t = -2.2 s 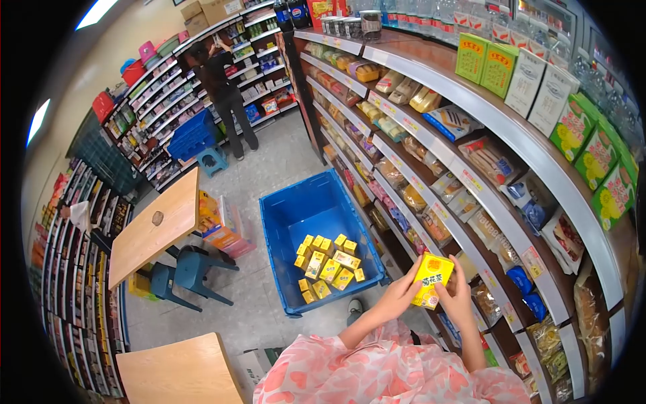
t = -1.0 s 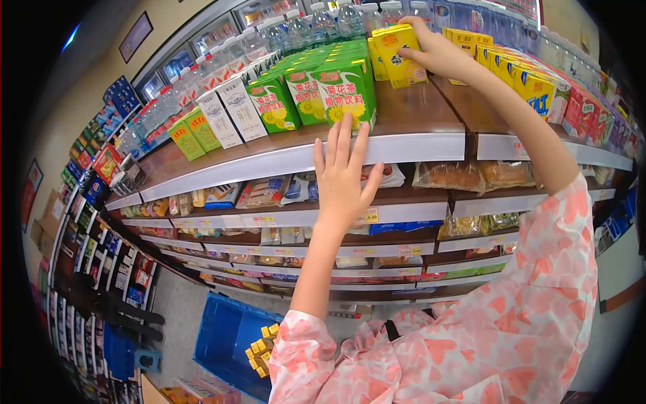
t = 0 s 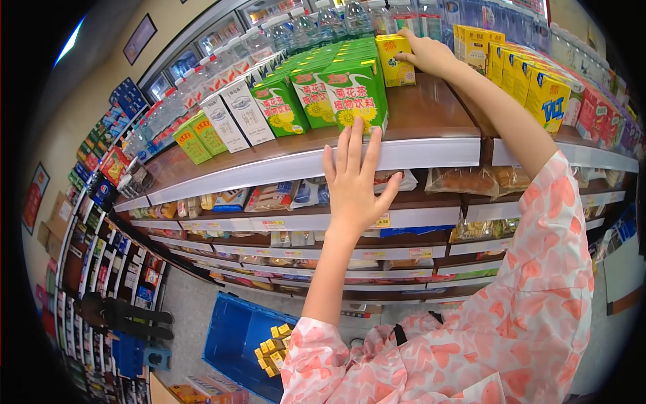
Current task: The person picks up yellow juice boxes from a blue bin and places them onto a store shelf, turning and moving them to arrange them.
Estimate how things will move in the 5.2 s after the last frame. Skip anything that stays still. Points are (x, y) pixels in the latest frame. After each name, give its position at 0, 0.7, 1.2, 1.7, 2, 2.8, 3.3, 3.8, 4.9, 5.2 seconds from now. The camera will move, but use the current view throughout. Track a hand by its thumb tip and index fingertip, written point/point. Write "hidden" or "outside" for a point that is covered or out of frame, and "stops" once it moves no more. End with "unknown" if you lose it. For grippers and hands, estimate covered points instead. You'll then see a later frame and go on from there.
yellow chrysanthemum tea box: (293, 356) (293, 356) (293, 356) (293, 356) (293, 356) (293, 356) (293, 356) (293, 356) (289, 351) (277, 344)
left hand: (396, 175)/(377, 129) (398, 177)/(377, 129) (401, 178)/(377, 129) (399, 180)/(376, 130) (393, 184)/(377, 134) (323, 347)/(319, 340) (294, 359)/(290, 356) (297, 358)/(285, 353) (298, 354)/(283, 353) (286, 349)/(266, 344)
right hand: (397, 58)/(401, 35) (392, 61)/(405, 57) (394, 64)/(400, 65) (408, 34)/(414, 32) (462, 143)/(458, 141) (336, 324)/(332, 321) (312, 337)/(307, 329) (304, 349)/(302, 340) (297, 352)/(297, 344) (279, 342)/(279, 331)

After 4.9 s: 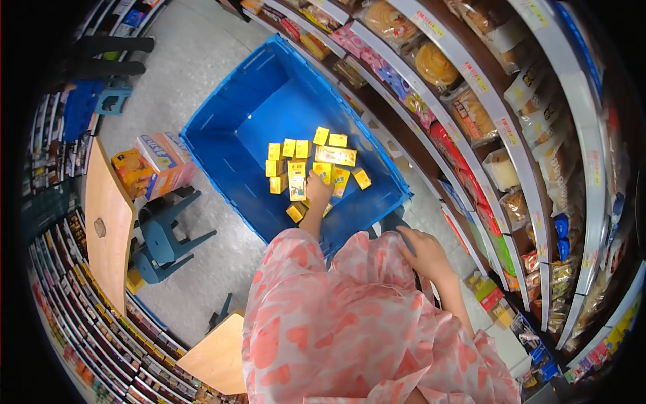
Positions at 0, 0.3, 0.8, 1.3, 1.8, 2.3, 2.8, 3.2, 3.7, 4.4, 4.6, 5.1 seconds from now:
yellow chrysanthemum tea box: (321, 174) (343, 184) (483, 231) (582, 312) hidden hidden hidden hidden hidden hidden hidden hidden
left hand: (331, 186)/(310, 170) (353, 199)/(325, 173) (475, 251)/(489, 228) (565, 314)/(595, 308) unknown
right hand: (401, 247)/(401, 229) (402, 232)/(406, 208) (477, 255)/(497, 225) (572, 322)/(586, 326) unknown

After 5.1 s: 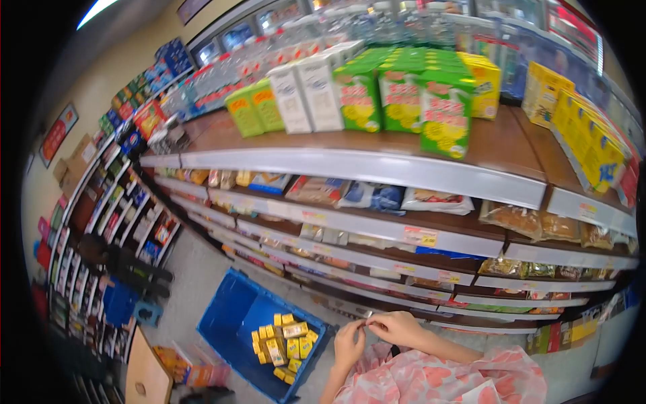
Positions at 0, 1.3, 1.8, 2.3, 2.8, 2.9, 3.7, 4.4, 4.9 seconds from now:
yellow chrysanthemum tea box: (293, 348) (293, 348) (293, 348) (293, 348) (298, 346) (297, 346) (300, 346) (268, 333) (322, 309)
left hand: (364, 329)/(364, 321) (295, 356)/(290, 355) (296, 348)/(285, 348) (298, 351)/(292, 350) (301, 352)/(293, 351) (301, 352)/(292, 350) (304, 350)/(296, 348) (271, 341)/(270, 338) (320, 320)/(318, 301)
right hand: (371, 327)/(370, 322) (290, 357)/(288, 350) (292, 360)/(291, 355) (292, 358)/(291, 354) (294, 357)/(293, 352) (294, 357)/(294, 352) (302, 351)/(300, 346) (298, 337)/(295, 330) (331, 317)/(335, 278)

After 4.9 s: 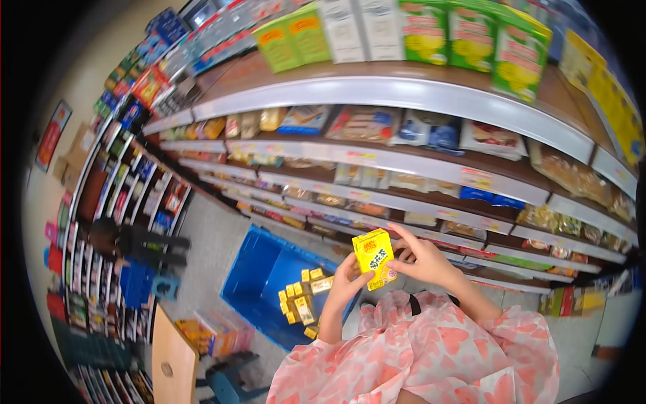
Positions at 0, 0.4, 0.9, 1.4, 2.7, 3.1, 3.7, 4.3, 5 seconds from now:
yellow chrysanthemum tea box: (374, 260) (475, 239) (607, 107) (552, 65) (534, 52) (537, 53) (545, 56) stops
left hand: (373, 273)/(368, 251) (465, 260)/(463, 221) (463, 253)/(466, 229) (524, 214)/(541, 175) unknown
right hand: (390, 268)/(391, 223) (493, 254)/(502, 203) unknown

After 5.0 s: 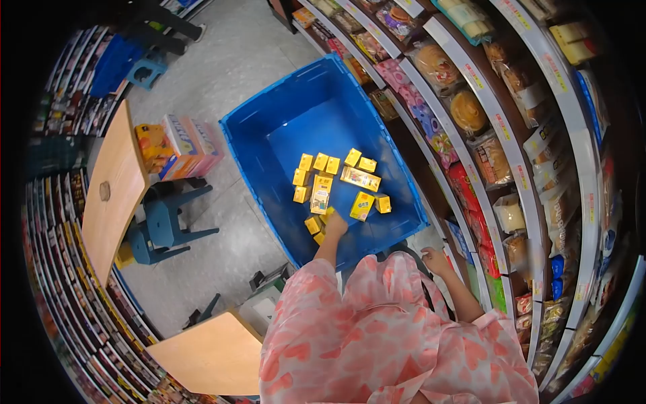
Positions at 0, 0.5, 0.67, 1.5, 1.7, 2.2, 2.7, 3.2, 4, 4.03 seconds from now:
yellow chrysanthemum tea box: (328, 215) (328, 215) (328, 215) (340, 223) (340, 222) (346, 218) (431, 242) (528, 333) hidden hidden
left hand: (345, 221)/(337, 212) (342, 215)/(333, 205) (341, 214)/(334, 206) (335, 219)/(332, 206) (338, 218)/(336, 208) (353, 224)/(340, 210) (421, 243)/(411, 218) (518, 329)/(533, 311) unknown
right hand: (422, 257)/(422, 251) (397, 268)/(395, 264) (401, 268)/(400, 264) (404, 265)/(403, 261) (403, 265)/(402, 260) (417, 260)/(416, 253) (488, 267)/(490, 254) (515, 329)/(532, 311) unknown

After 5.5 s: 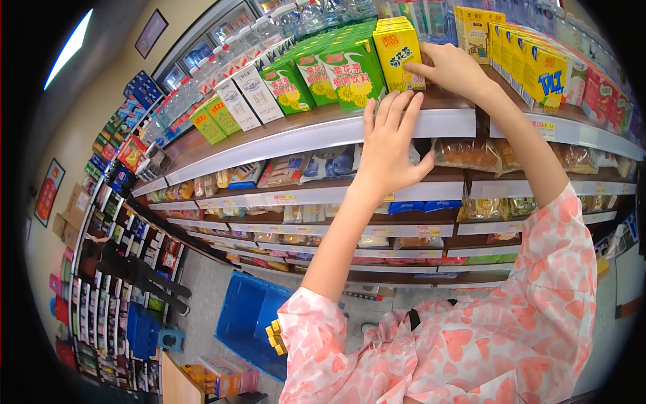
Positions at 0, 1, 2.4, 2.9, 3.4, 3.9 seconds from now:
yellow chrysanthemum tea box: (320, 329) (320, 329) (320, 329) (324, 329) (320, 328) (293, 325)
left hand: (429, 153)/(421, 96) (382, 306)/(382, 296) (319, 332)/(311, 329) (330, 329)/(319, 330) (328, 330)/(316, 330) (300, 326)/(292, 329)
right hand: (405, 68)/(425, 63) (398, 282)/(398, 284) (299, 331)/(300, 326) (306, 325)/(305, 320) (305, 323)/(304, 318) (286, 318)/(285, 315)

